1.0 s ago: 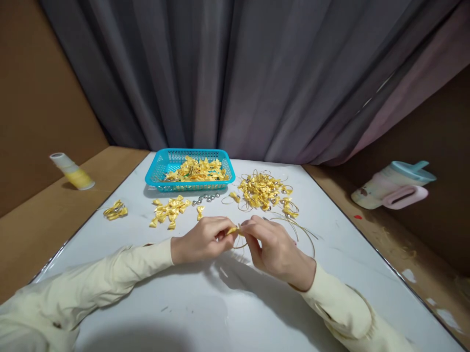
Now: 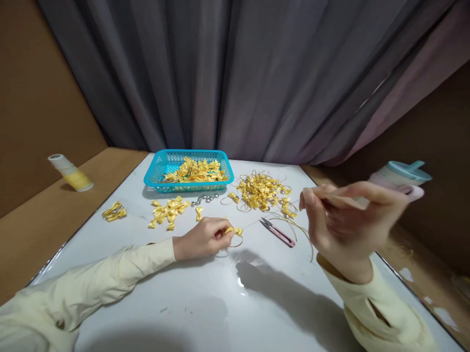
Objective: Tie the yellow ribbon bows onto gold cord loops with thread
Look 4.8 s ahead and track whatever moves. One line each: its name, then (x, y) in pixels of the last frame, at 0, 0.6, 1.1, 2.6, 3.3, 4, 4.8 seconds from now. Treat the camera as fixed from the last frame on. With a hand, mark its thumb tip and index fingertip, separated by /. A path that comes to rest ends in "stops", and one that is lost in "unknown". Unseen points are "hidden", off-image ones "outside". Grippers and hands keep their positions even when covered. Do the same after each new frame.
yellow ribbon bow with gold cord loop and thread: (234, 232) (235, 241) (236, 245) stops
left hand: (231, 232)/(223, 242) (236, 240)/(226, 251) (236, 245)/(227, 256) stops
right hand: (302, 195)/(331, 197) (259, 199)/(263, 196) (254, 203)/(257, 196) (275, 223)/(273, 200) (273, 221)/(274, 193) (280, 248)/(272, 217) (254, 231)/(262, 204)

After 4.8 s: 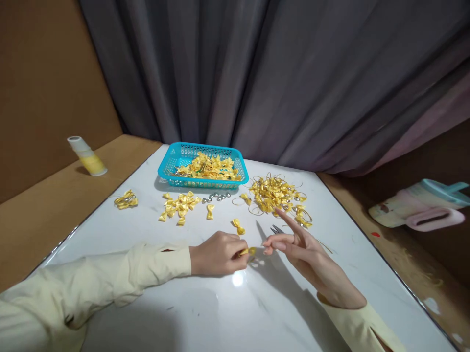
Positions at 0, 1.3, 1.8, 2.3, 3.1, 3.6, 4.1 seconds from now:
left hand: (249, 252)/(237, 262) (249, 256)/(240, 263) (255, 263)/(238, 263) (255, 263)/(240, 264) (252, 260)/(238, 264) stops
right hand: (274, 240)/(279, 209) (267, 253)/(272, 220) (266, 254)/(270, 219) (265, 253)/(273, 218) (266, 252)/(263, 221) (266, 255)/(263, 243) (267, 255)/(266, 248)

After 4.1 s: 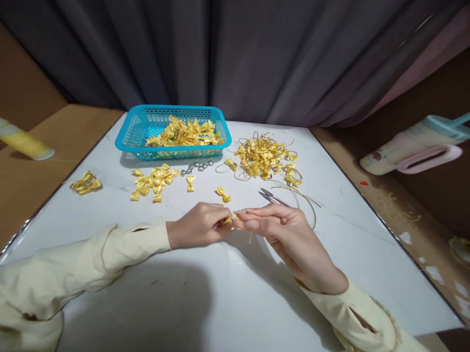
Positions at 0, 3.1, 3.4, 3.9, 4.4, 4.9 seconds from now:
yellow ribbon bow with gold cord loop and thread: (230, 220) (241, 248) stops
right hand: (245, 220)/(244, 213) (268, 224)/(238, 205) unknown

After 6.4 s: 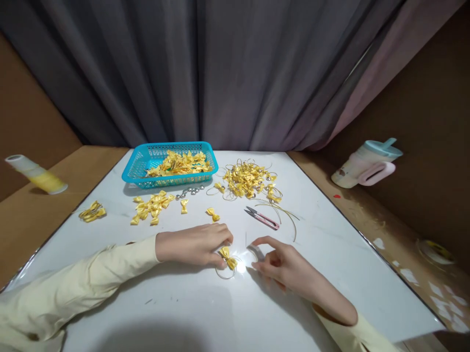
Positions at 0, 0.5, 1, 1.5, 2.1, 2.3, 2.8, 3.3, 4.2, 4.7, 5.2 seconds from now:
yellow ribbon bow with gold cord loop and thread: (227, 258) (227, 251) (225, 244) (221, 230) (221, 226) (222, 223) (225, 227) (224, 230) (224, 230) (221, 229) (220, 233)
left hand: (227, 266)/(229, 252) (224, 251)/(220, 251) (222, 246)/(219, 247) (219, 234)/(216, 231) (223, 218)/(222, 230) (223, 223)/(220, 228) (225, 220)/(214, 240) (223, 224)/(219, 244) (222, 231)/(219, 241) (222, 229)/(217, 241) (217, 230)/(211, 244)
right hand: (254, 262)/(251, 250) (245, 255)/(242, 263) (247, 203)/(242, 204) (239, 207)/(235, 208) (226, 223)/(228, 225) (228, 221)/(230, 223) (228, 228)/(226, 221) (227, 232)/(226, 230) (227, 233)/(222, 229) (228, 231)/(223, 231) (259, 198)/(251, 198)

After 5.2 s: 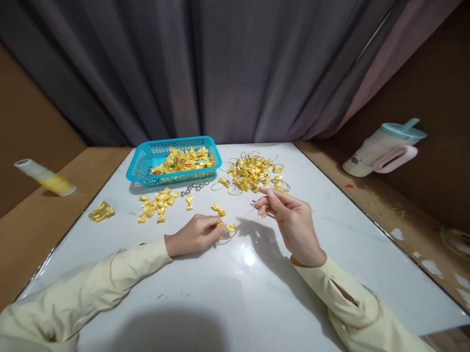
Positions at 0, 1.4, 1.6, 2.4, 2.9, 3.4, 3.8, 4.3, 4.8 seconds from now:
right hand: (268, 191)/(259, 192) (232, 232)/(223, 235) (232, 232)/(222, 233) (236, 225)/(224, 224) (264, 195)/(256, 192) (273, 187)/(271, 186) (270, 187)/(262, 194) (272, 190)/(270, 187) (262, 199)/(276, 172)

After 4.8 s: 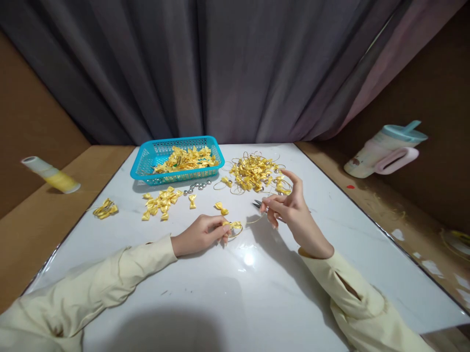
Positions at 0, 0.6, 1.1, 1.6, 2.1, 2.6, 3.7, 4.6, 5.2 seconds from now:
right hand: (265, 198)/(278, 172) (239, 229)/(224, 222) (238, 228)/(225, 225) (238, 228)/(224, 226) (259, 204)/(249, 197) (258, 201)/(258, 186) (256, 213)/(249, 218) (255, 216)/(247, 220) (244, 226)/(236, 230)

